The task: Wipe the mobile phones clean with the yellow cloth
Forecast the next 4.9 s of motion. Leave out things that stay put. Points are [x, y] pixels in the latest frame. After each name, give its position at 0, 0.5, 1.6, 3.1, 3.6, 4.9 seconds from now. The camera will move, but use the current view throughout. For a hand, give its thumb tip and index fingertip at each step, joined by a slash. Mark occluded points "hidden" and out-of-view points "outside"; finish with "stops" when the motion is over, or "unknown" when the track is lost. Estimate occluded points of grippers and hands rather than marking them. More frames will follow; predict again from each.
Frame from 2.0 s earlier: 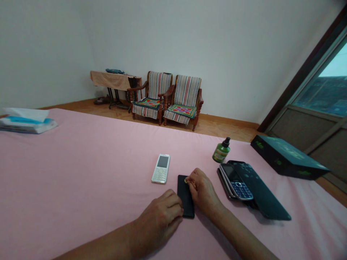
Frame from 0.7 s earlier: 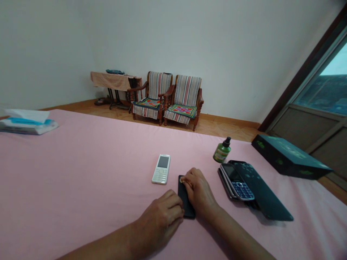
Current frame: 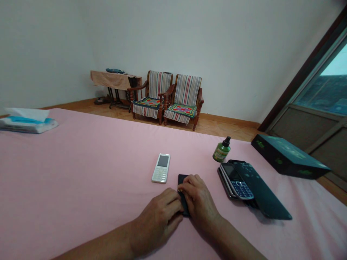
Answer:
yellow cloth: [181, 196] [180, 212] [194, 197] [203, 201] [206, 206] [207, 184]
left hand: [180, 216]/[186, 217] [178, 213]/[180, 210] [180, 217]/[186, 209] [177, 215]/[186, 202] [177, 214]/[185, 201] [188, 225]/[189, 208]
right hand: [183, 189]/[176, 194] [185, 212]/[178, 220] [192, 197]/[184, 201] [196, 192]/[194, 198] [197, 191]/[196, 196] [201, 179]/[197, 180]

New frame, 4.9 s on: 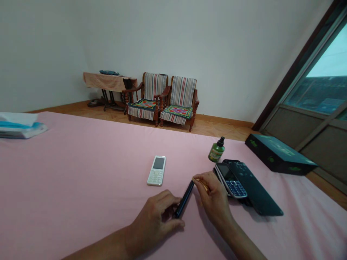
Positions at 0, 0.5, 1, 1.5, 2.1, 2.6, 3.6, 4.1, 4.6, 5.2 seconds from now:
black keypad phone: [185, 199] [185, 193] [182, 199] [181, 195] [182, 199] [184, 206] [197, 195] [234, 179] [231, 179] [231, 179]
white keypad phone: [157, 170] [157, 170] [157, 170] [157, 170] [157, 170] [157, 170] [157, 170] [157, 170] [157, 170] [168, 180]
yellow cloth: [203, 185] [188, 209] [201, 194] [186, 208] [198, 205] [196, 204] [228, 228] [226, 227] stops
left hand: [184, 227]/[185, 210] [182, 218]/[180, 216] [178, 223]/[181, 203] [177, 224]/[181, 202] [177, 221]/[182, 191] [183, 240]/[186, 191] [201, 223]/[198, 172] [243, 201]/[232, 157] [188, 178]/[184, 153] [169, 190]/[166, 159]
right hand: [197, 180]/[193, 181] [184, 207]/[175, 209] [193, 188]/[191, 191] [183, 207]/[179, 215] [190, 200]/[188, 204] [186, 199]/[185, 201] [215, 221]/[216, 228] [214, 222]/[213, 228] stops

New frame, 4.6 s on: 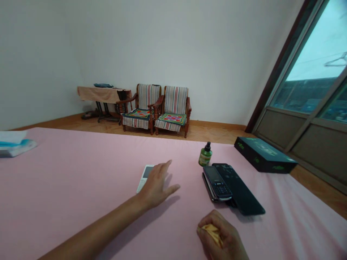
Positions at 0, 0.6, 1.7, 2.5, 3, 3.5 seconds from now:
white keypad phone: [144, 178] [156, 189] [169, 216] [167, 213] stops
yellow cloth: [212, 233] [211, 233] [170, 194] [180, 194] [177, 195] [179, 193]
left hand: [176, 185]/[173, 161] [158, 199]/[156, 168] [169, 253]/[171, 191] [170, 251]/[171, 193] [175, 250]/[176, 204] [171, 252]/[175, 207]
right hand: [201, 228]/[200, 235] [200, 227]/[200, 235] [169, 193]/[164, 198] [181, 193]/[176, 197] [176, 194]/[171, 200] [180, 192]/[174, 198]

